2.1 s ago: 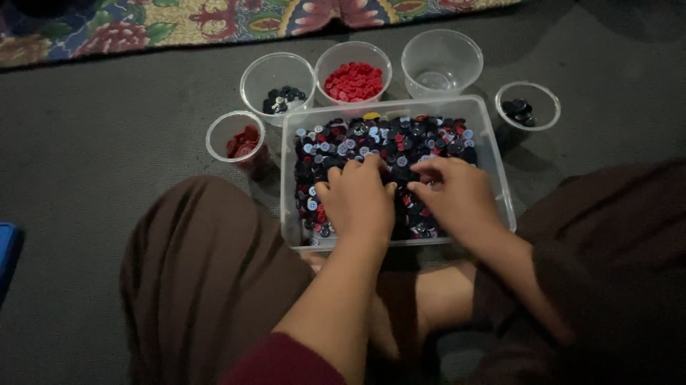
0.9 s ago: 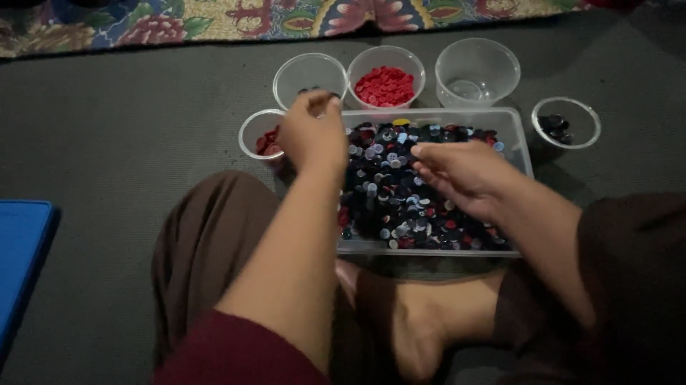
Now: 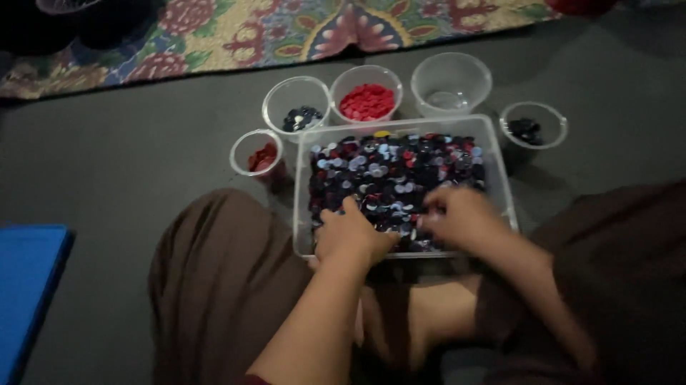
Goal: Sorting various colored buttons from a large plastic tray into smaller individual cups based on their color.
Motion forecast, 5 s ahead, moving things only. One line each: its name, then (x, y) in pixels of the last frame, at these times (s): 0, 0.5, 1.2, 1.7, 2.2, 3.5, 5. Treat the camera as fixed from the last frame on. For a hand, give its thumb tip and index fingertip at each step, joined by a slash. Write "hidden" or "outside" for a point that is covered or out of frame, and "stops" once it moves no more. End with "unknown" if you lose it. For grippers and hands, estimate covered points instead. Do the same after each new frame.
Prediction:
left hand: (399, 237)/(350, 207) (414, 229)/(398, 210) (424, 220)/(414, 210) (425, 212)/(416, 203) (432, 214)/(421, 209) (397, 210)/(376, 206) (417, 199)/(416, 198)
right hand: (422, 224)/(428, 210) (428, 250)/(440, 231) (448, 195)/(445, 195) (459, 189)/(450, 188) (465, 182)/(450, 180) (404, 223)/(412, 200) (431, 188)/(434, 185)

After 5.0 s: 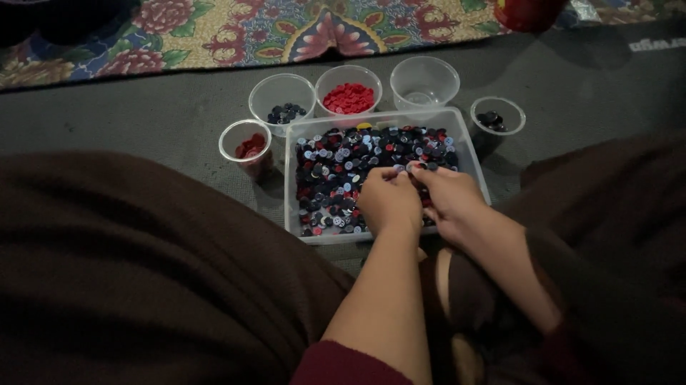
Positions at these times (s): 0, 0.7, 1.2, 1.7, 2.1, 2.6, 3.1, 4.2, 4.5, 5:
small red button: (416, 167) (408, 167) (398, 181) (399, 178) (403, 184) (394, 170) hidden hidden hidden hidden
left hand: (402, 178)/(400, 178) (388, 174)/(385, 173) (382, 184)/(382, 182) (379, 179)/(380, 178) (373, 181)/(373, 188) (313, 129)/(314, 132) (362, 168)/(354, 174) (391, 207)/(387, 212) (395, 219)/(382, 217) (389, 204)/(368, 191)
right hand: (414, 170)/(415, 169) (403, 173)/(409, 173) (399, 190)/(403, 179) (399, 186)/(398, 176) (403, 192)/(401, 180) (396, 174)/(394, 170) (351, 142)/(357, 131) (411, 215)/(416, 206) (423, 206)/(421, 196) (413, 204)/(408, 187)

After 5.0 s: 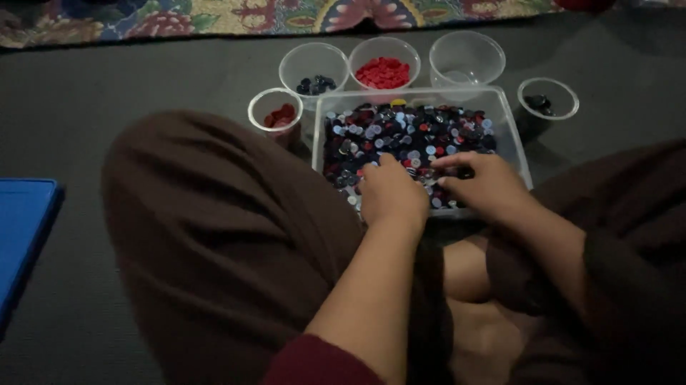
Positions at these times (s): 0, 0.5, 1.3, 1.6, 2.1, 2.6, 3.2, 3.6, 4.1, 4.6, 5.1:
left hand: (412, 185)/(389, 171) (416, 200)/(391, 172) (390, 146)/(383, 149) (395, 159)/(388, 155) (411, 174)/(404, 166) (391, 165)/(387, 155) (397, 176)/(379, 157) (373, 154)/(372, 143) (411, 164)/(409, 151) (408, 156)/(406, 150) (397, 132)/(394, 134)
right hand: (438, 186)/(433, 167) (421, 200)/(429, 171) (449, 161)/(444, 155) (438, 175)/(436, 164) (431, 175)/(430, 165) (420, 146)/(439, 101) (421, 186)/(412, 166) (448, 161)/(447, 136) (427, 171)/(425, 155) (432, 159)/(429, 155) (430, 148)/(431, 142)

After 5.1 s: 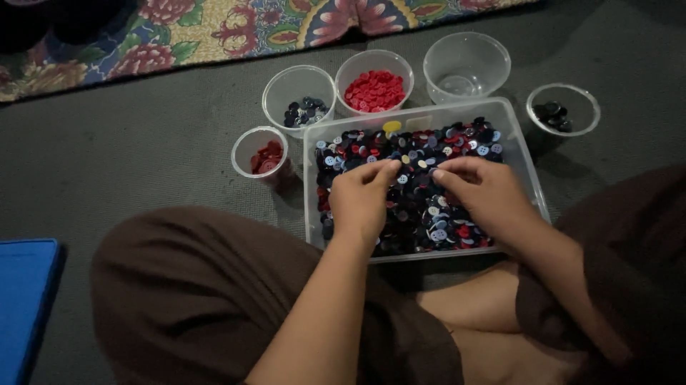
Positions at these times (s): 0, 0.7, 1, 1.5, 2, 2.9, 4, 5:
dark navy button: (398, 161) (306, 94) hidden hidden hidden hidden hidden hidden
small red button: (435, 170) (419, 197) (427, 187) (376, 94) hidden hidden hidden hidden
dark navy button: hidden hidden hidden hidden hidden hidden (410, 171) (410, 206)
left hand: (396, 168)/(394, 166) (313, 102)/(303, 104) (357, 144)/(337, 135) (384, 183)/(364, 169) (385, 195)/(379, 188) (395, 201)/(393, 194) (406, 181)/(403, 177) (399, 217)/(401, 206)
right hand: (436, 180)/(436, 170) (426, 206)/(429, 194) (426, 193)/(430, 190) (370, 115)/(376, 101) (446, 203)/(447, 194) (446, 197)/(444, 186) (442, 185)/(439, 177) (430, 211)/(427, 202)

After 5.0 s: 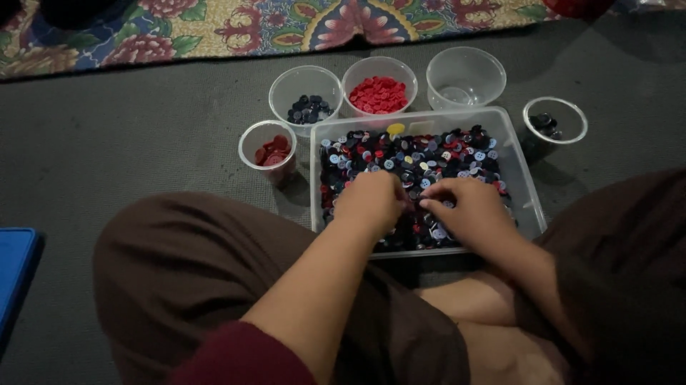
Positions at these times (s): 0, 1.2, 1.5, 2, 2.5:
dark navy button: (411, 200) (423, 176) (379, 163) hidden hidden
left hand: (400, 209)/(401, 201) (421, 190)/(418, 178) (378, 171)/(371, 165) (333, 109)/(313, 97) (378, 197)/(363, 176)
right hand: (429, 205)/(426, 197) (437, 180)/(434, 177) (436, 189)/(436, 175) (420, 191)/(422, 165) (406, 220)/(398, 201)

